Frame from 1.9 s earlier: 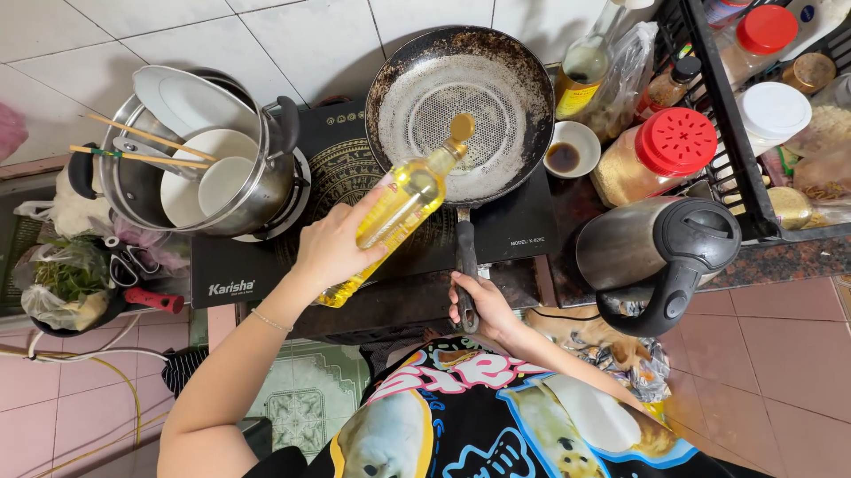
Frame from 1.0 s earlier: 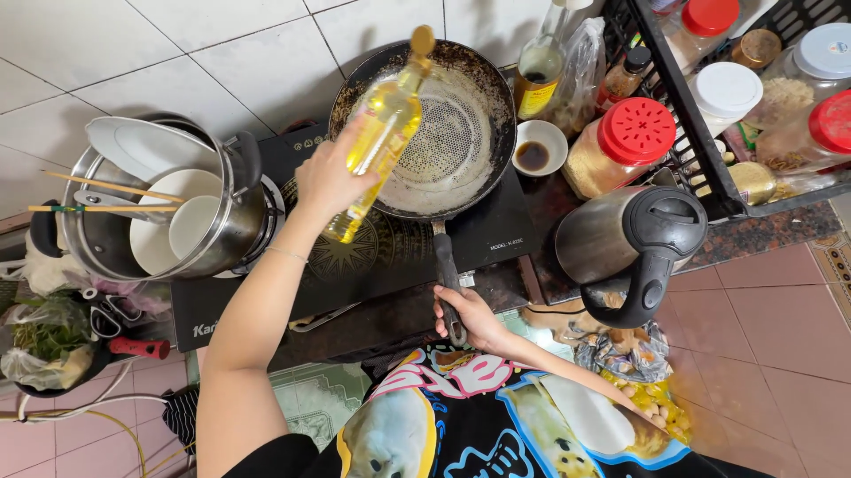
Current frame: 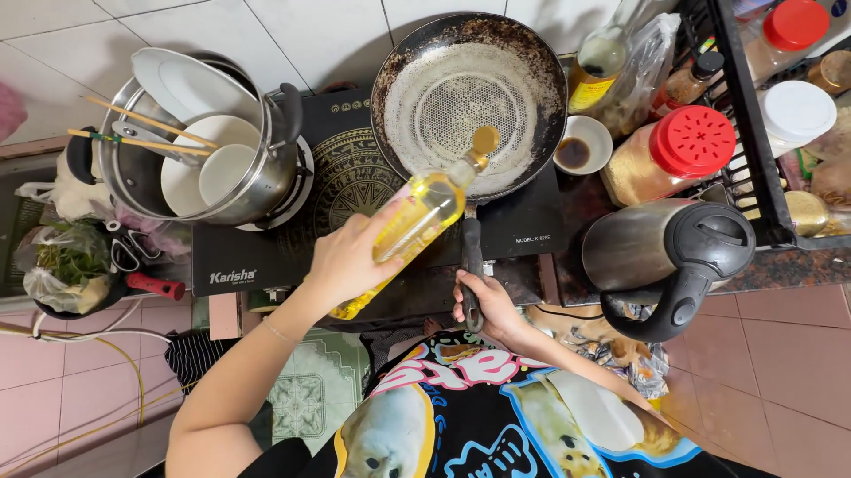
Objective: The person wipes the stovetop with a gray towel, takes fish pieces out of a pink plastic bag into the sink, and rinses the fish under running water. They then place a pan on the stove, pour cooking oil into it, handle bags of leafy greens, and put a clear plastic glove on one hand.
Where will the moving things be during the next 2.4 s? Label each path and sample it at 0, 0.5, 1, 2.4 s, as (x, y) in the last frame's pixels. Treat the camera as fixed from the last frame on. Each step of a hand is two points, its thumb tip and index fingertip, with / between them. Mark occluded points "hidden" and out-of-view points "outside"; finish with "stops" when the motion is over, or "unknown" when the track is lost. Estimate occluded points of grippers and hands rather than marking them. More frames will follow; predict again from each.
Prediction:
bottle of yellow cooking oil: (410, 228) (447, 150) (376, 148) (374, 198)
left hand: (397, 262)/(397, 201) (437, 190)/(435, 123) (373, 184)/(359, 121) (402, 232)/(340, 194)
right hand: (462, 272)/(461, 286) (462, 276)/(463, 288) (466, 273)/(468, 292) (483, 276)/(479, 283)

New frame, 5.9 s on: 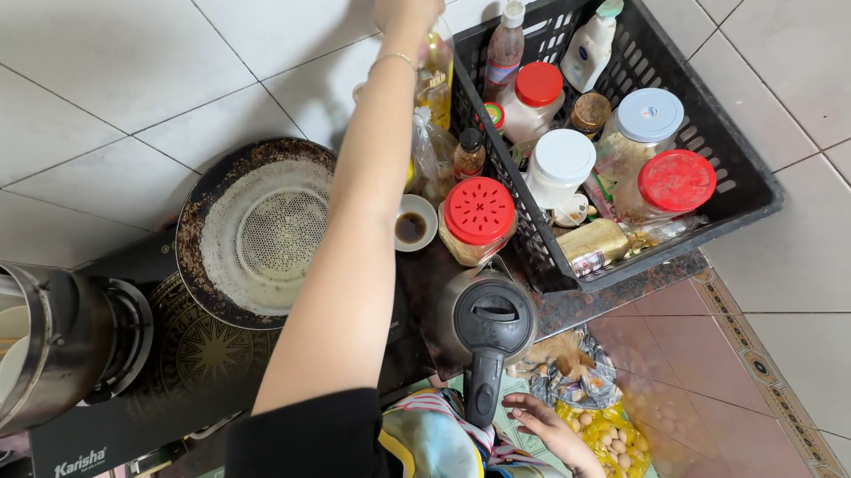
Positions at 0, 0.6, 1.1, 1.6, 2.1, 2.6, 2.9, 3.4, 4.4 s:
bottle of yellow cooking oil: (432, 73) (446, 122) hidden hidden hidden hidden hidden hidden hidden
large worn frying pan: (273, 232) (273, 232) (273, 232) (254, 194) (284, 192) (289, 194) (301, 195) (315, 189) (318, 192)
left hand: (443, 9)/(430, 8) (465, 90)/(459, 60) (342, 452)/(369, 440) outside (329, 337)/(330, 342) (341, 343)/(342, 347) (338, 342)/(340, 347) (336, 334)/(339, 339) (347, 327)/(350, 332)
right hand: (517, 411)/(506, 401) (666, 387)/(663, 373) (500, 333)/(488, 324) (411, 295)/(402, 292) (391, 315)/(393, 310) (381, 317)/(383, 312) (385, 322)/(388, 314) (397, 326)/(398, 316) (395, 332)/(394, 319)

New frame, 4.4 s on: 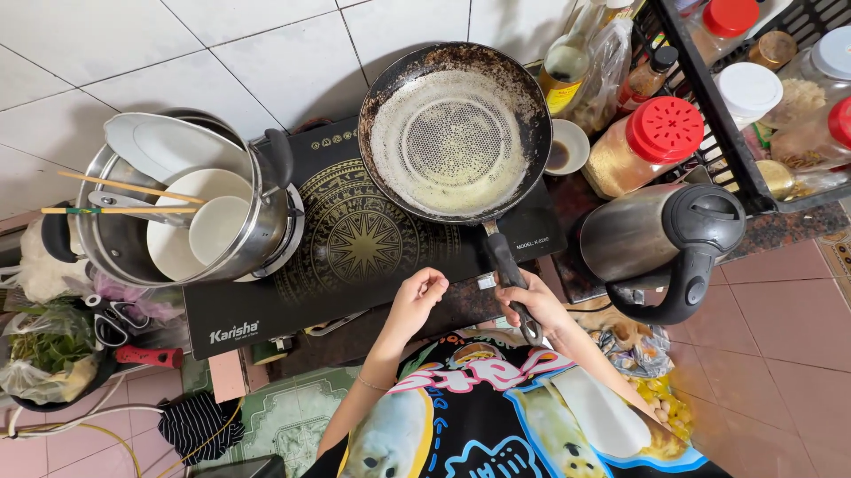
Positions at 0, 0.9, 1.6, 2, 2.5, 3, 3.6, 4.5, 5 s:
large worn frying pan: (455, 133) (461, 133) (473, 128) (462, 134) (437, 114) (384, 119) (384, 119) hidden hidden
clear plastic bag of herbs: (48, 351) (48, 351) (48, 351) (48, 351) (48, 351) (48, 351) (48, 351) (48, 351) outside
left hand: (446, 282)/(445, 288) (463, 287)/(461, 289) (461, 287)/(460, 290) (459, 289)/(457, 291) (398, 276)/(392, 280) (322, 326)/(308, 295) (265, 350)/(263, 335) outside outside
right hand: (502, 295)/(499, 281) (510, 290)/(509, 280) (522, 293)/(518, 279) (514, 293)/(510, 281) (500, 268)/(499, 241) (401, 279)/(400, 267) (294, 302)/(290, 292) (103, 358)/(104, 342) (98, 358)/(96, 340)

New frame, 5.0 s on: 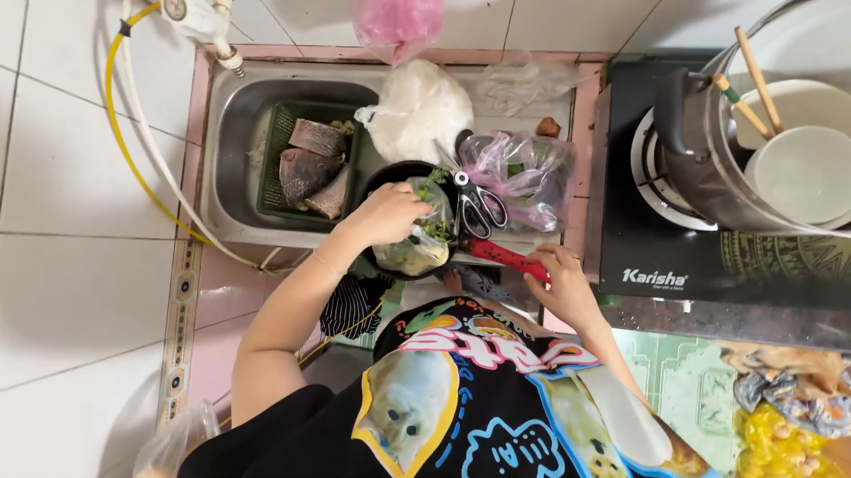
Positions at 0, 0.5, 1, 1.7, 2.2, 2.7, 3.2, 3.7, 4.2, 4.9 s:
white plastic bag of food: (420, 112) (420, 112) (422, 116) (404, 106) (480, 95) (575, 82) (633, 77) stops
purple plastic bag of greens: (519, 179) (519, 179) (519, 179) (519, 179) (519, 179) (519, 179) (533, 169) (529, 183) (553, 114) (554, 69)
black and white scissors: (471, 195) (471, 195) (471, 195) (471, 195) (512, 174) (541, 199) (590, 188) (584, 196) (631, 93) (630, 110)
left hand: (405, 232)/(428, 213) (391, 148)/(397, 98) (439, 104)/(427, 99) (359, 58)/(368, 82) (436, 6)/(442, 42) (561, 25)/(550, 55) (507, 188)/(513, 188) (518, 154)/(518, 154) (570, 61)/(568, 60) (553, 39)/(554, 28)
right hand: (527, 278)/(529, 260) (524, 273)/(528, 255) (530, 280)/(536, 261) (522, 267)/(525, 242) (494, 209)/(493, 178) (526, 225)/(530, 216) (561, 199)/(601, 169) (559, 187)/(571, 181) (584, 100)/(619, 80) (588, 79)/(628, 35)

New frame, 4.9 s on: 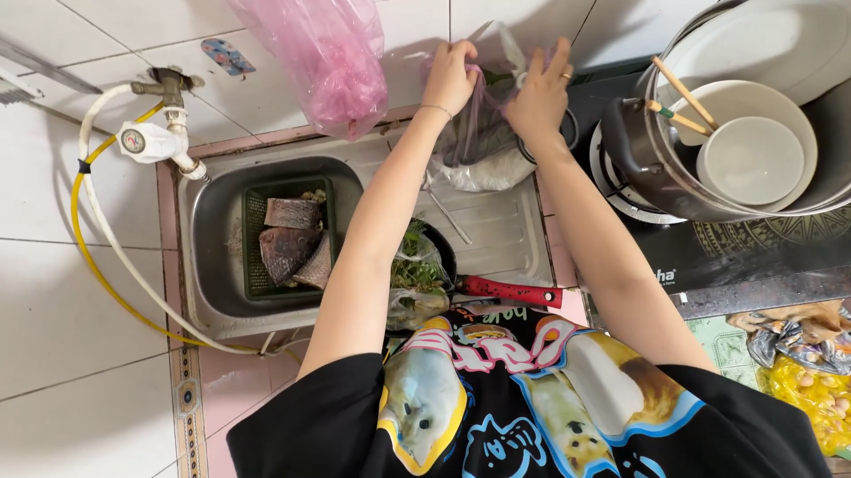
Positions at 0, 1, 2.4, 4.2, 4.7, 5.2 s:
purple plastic bag of greens: (479, 100) (503, 119) (468, 146) hidden hidden (519, 106)
black and white scissors: (552, 126) (553, 191) (499, 283) (526, 329) hidden hidden
small black pan with red handle: (415, 272) (415, 272) (393, 280) (507, 224) stops
left hand: (474, 69)/(472, 59) (466, 75)/(473, 68) (357, 309)/(358, 317) unknown
right hand: (516, 98)/(539, 52) (497, 178)/(513, 139) (504, 318)/(510, 285) (538, 335)/(546, 332) (532, 324)/(539, 324) (533, 326)/(540, 325)

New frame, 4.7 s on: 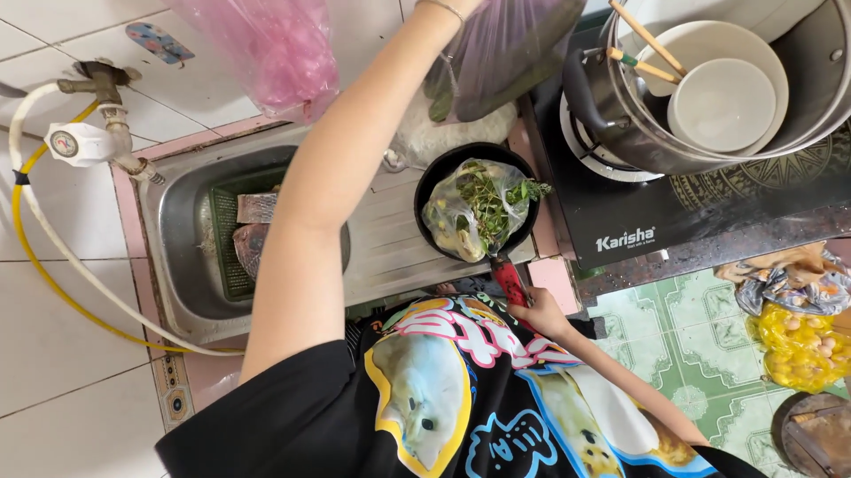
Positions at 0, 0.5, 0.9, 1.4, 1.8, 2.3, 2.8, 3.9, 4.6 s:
purple plastic bag of greens: hidden (481, 88) (484, 95) (456, 107) stops
black and white scissors: hidden hidden hidden (487, 256) (378, 246) (387, 240) (368, 266) stops
small black pan with red handle: (476, 204) (478, 209) (478, 207) (456, 218) stops
green basket of fish pieces: (250, 235) (250, 235) (250, 235) (250, 235) (250, 235) (250, 235) (250, 235) (258, 257) (167, 246)
right hand: (511, 309)/(518, 308) (512, 310)/(520, 309) (513, 302)/(529, 293) (470, 231)/(471, 226) (397, 247)/(412, 202) (390, 281)/(379, 251) (387, 276)/(379, 257) (304, 250)/(304, 245) (215, 227)/(218, 228)

